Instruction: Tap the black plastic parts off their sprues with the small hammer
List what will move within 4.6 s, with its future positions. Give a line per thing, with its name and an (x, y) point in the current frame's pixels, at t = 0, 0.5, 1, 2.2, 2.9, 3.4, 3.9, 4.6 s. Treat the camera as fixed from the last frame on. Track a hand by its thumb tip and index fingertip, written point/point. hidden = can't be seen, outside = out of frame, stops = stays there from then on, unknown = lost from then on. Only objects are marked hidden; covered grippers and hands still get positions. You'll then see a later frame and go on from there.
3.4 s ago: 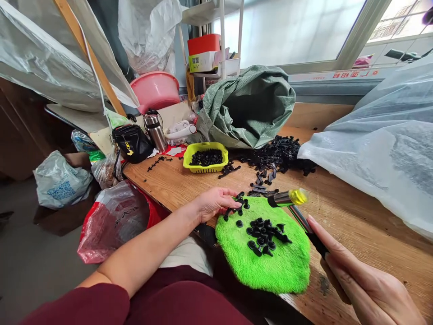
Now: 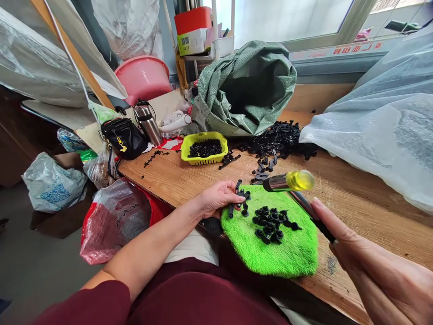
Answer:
small hammer with yellow tip: (308, 209) (308, 220) (292, 223) hidden hidden (338, 243) (330, 235) (296, 219)
black plastic sprue: (239, 198) (241, 200) (242, 199) (243, 191) (251, 190) (250, 192) (251, 192) (249, 188)
left hand: (252, 202)/(239, 194) (252, 203)/(240, 195) (253, 203)/(241, 195) (251, 196)/(246, 189) (261, 195)/(256, 191) (260, 195)/(253, 190) (263, 196)/(250, 188) (265, 195)/(246, 187)
right hand: (339, 249)/(313, 207) (332, 260)/(303, 219) (324, 261)/(296, 220) unknown

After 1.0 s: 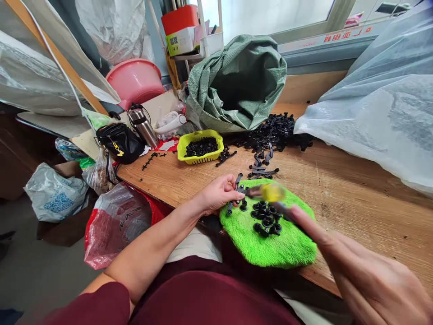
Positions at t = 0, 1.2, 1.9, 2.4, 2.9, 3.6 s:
small hammer with yellow tip: (286, 213) hidden hidden (334, 230) (324, 222) (289, 209)
black plastic sprue: (237, 194) (238, 186) (246, 185) (245, 186) (247, 186) (244, 183)
left hand: (249, 198)/(236, 190) (246, 190)/(241, 184) (256, 189)/(251, 186) (255, 189)/(248, 185) (258, 190)/(246, 183) (259, 189)/(242, 182)

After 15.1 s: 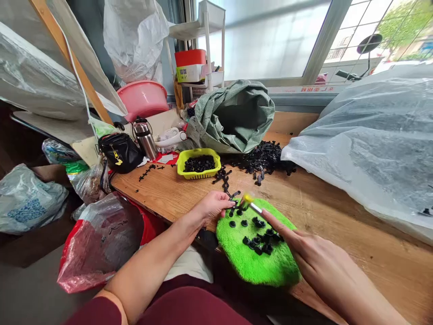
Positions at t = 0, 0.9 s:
small hammer with yellow tip: (260, 212) (273, 216)
right hand: (297, 238)/(268, 208) (296, 244)/(279, 215)

